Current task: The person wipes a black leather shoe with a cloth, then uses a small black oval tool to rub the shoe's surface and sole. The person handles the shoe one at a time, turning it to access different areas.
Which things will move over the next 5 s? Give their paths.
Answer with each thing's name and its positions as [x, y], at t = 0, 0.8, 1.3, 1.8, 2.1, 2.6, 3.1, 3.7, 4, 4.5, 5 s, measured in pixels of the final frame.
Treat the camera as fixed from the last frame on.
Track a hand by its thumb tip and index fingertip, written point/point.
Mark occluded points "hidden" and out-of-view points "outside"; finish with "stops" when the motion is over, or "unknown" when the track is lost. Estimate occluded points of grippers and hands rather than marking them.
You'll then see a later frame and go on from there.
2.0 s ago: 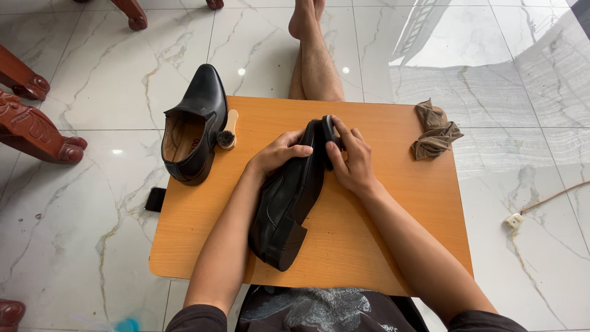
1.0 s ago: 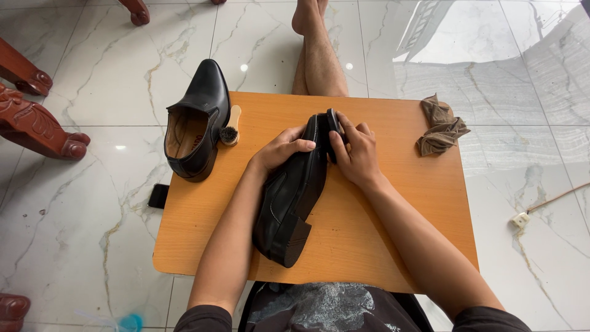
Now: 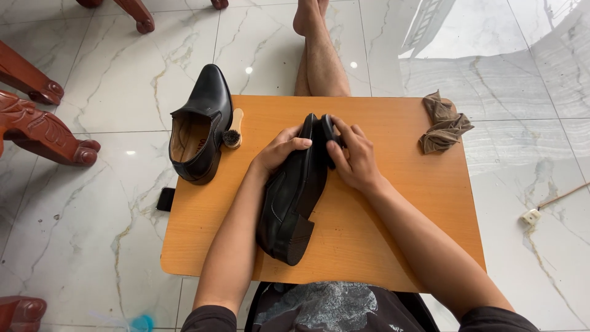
black leather shoe: [293, 190] [291, 180] [291, 175] [292, 175] [290, 151] [289, 148] [292, 149] [290, 150] [290, 150] [293, 156] [289, 169]
black oval shoe brush: [327, 136] [318, 147] [316, 158] [326, 137] [312, 153] [314, 148] [320, 134] [312, 152] [313, 149] [320, 145] [325, 127]
left hand: [307, 142]/[320, 129] [298, 131]/[307, 112] [294, 125]/[304, 116] [297, 148]/[313, 122] [280, 118]/[291, 99] [280, 115]/[295, 116] [290, 127]/[297, 118] [288, 128]/[293, 119] [288, 130]/[295, 118] [289, 140]/[307, 114] [293, 132]/[308, 134]
right hand: [331, 138]/[336, 113] [324, 147]/[327, 119] [310, 171]/[315, 136] [324, 144]/[333, 119] [311, 165]/[315, 124] [307, 168]/[317, 133] [317, 144]/[326, 116] [307, 166]/[315, 136] [312, 155]/[322, 132] [311, 163]/[323, 132] [318, 143]/[331, 120]

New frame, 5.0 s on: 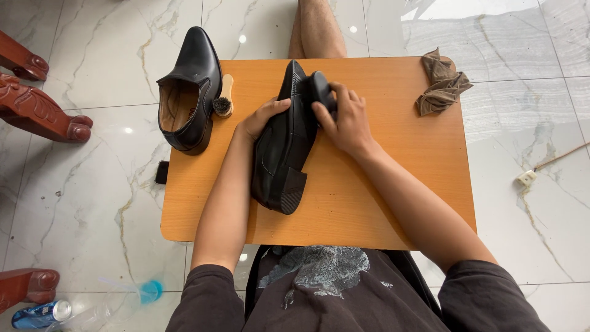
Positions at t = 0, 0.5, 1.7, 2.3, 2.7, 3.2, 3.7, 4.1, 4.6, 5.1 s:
black leather shoe: [285, 140] [285, 149] [284, 154] [285, 155] [284, 155] [286, 157] [286, 162] stops
left hand: [287, 100]/[304, 102] [295, 99]/[306, 108] [297, 106]/[309, 88] [299, 108]/[307, 88] [299, 107]/[310, 88] [303, 110]/[311, 93] [308, 119]/[316, 96] [308, 118]/[319, 100] [308, 118]/[316, 95] [309, 118]/[318, 101]
right hand: [313, 111]/[326, 85] [318, 105]/[330, 82] [319, 108]/[324, 76] [323, 97]/[330, 68] [320, 100]/[325, 73] [328, 97]/[329, 73] [335, 98]/[331, 71] [338, 98]/[332, 72] [336, 102]/[330, 73] [340, 100]/[333, 77]

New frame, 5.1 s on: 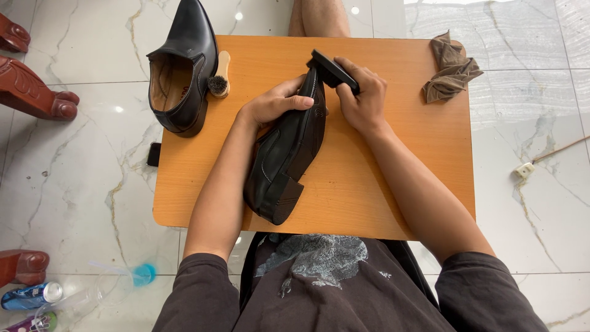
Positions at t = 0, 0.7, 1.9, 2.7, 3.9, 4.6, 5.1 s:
black oval shoe brush: [333, 72] [327, 74] [324, 77] [325, 70] [316, 78] [323, 72] [322, 73]
left hand: [312, 102]/[321, 83] [310, 102]/[316, 75] [309, 99]/[317, 78] [308, 100]/[314, 73] [306, 102]/[312, 80] [308, 103]/[313, 74] [307, 104]/[315, 80]
right hand: [345, 83]/[339, 58] [343, 84]/[335, 55] [338, 90]/[327, 62] [336, 80]/[328, 56] [331, 91]/[322, 60] [338, 88]/[327, 58] [333, 86]/[327, 58]

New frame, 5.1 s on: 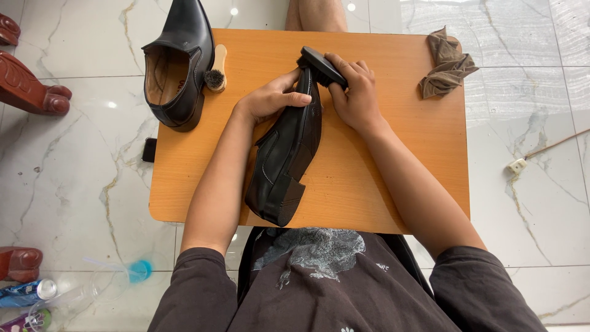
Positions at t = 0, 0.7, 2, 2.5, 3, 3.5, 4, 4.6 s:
black leather shoe: [286, 148] [285, 149] [280, 137] [287, 146] [299, 158] [311, 156] stops
black oval shoe brush: [323, 68] [326, 73] [330, 65] [339, 68] [334, 70] [333, 65] [334, 80] [341, 86]
left hand: [308, 100]/[316, 76] [308, 101]/[314, 84] [306, 87]/[315, 51] [319, 104]/[325, 59] [333, 94]/[334, 72] [348, 104]/[334, 76] [350, 114]/[333, 79] [353, 118]/[332, 91]
right hand: [334, 81]/[328, 53] [341, 85]/[327, 57] [342, 64]/[331, 50] [365, 55]/[336, 54] [355, 58]/[334, 57] [346, 61]/[335, 51] [330, 76]/[324, 55] [340, 75]/[331, 72]

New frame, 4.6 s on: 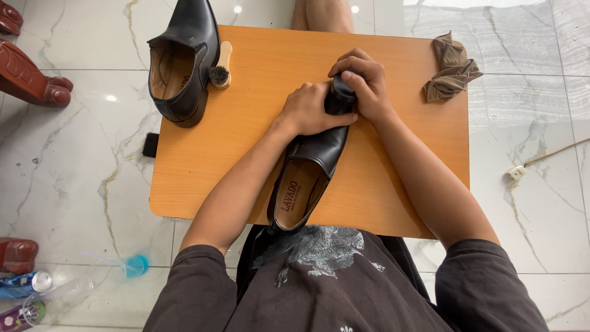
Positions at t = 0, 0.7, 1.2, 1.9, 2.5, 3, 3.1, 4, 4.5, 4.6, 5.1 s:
black leather shoe: [313, 155] [311, 155] [309, 154] [311, 155] [310, 153] [309, 151] [309, 150] [289, 144] [302, 139] [303, 137] [294, 123]
black oval shoe brush: [343, 89] [337, 92] [344, 91] [345, 79] [347, 87] [340, 79] [341, 77] [328, 92] [325, 92] [328, 89] [322, 82]
left hand: [354, 121]/[334, 95] [350, 119]/[336, 97] [352, 117]/[338, 92] [355, 119]/[338, 96] [354, 116]/[338, 95] [352, 113]/[336, 91] [352, 112]/[337, 92] [300, 64]/[307, 78] [289, 62]/[304, 66] [294, 57]/[303, 67] [283, 39]/[288, 55]
right hand: [342, 79]/[333, 75] [338, 78]/[330, 75] [344, 80]/[336, 74] [353, 62]/[343, 65] [344, 80]/[339, 70] [351, 60]/[337, 64] [353, 57]/[339, 62] [347, 76]/[331, 86] [336, 68]/[319, 79] [345, 64]/[330, 71] [328, 79]/[331, 83]

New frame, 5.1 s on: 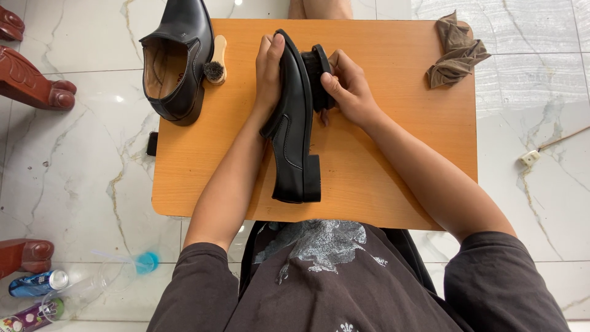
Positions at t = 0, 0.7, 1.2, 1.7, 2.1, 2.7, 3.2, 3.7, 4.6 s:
black oval shoe brush: [319, 77] [323, 81] [325, 79] [333, 72] [335, 70] [329, 76] [328, 72] stops
left hand: [277, 35]/[284, 50] [301, 70]/[314, 54] [294, 65]/[305, 47] [301, 72]/[312, 54] [301, 71]/[314, 54] [299, 71]/[312, 53] [298, 71]/[311, 53] [298, 71]/[311, 51] [293, 68]/[307, 50]
right hand: [324, 73]/[329, 77] [323, 77]/[346, 82] [323, 86]/[345, 84] [329, 71]/[349, 76] [331, 67]/[350, 72] [324, 82]/[344, 78] [323, 81]/[334, 45] [329, 70]/[335, 40] [327, 73]/[332, 43]

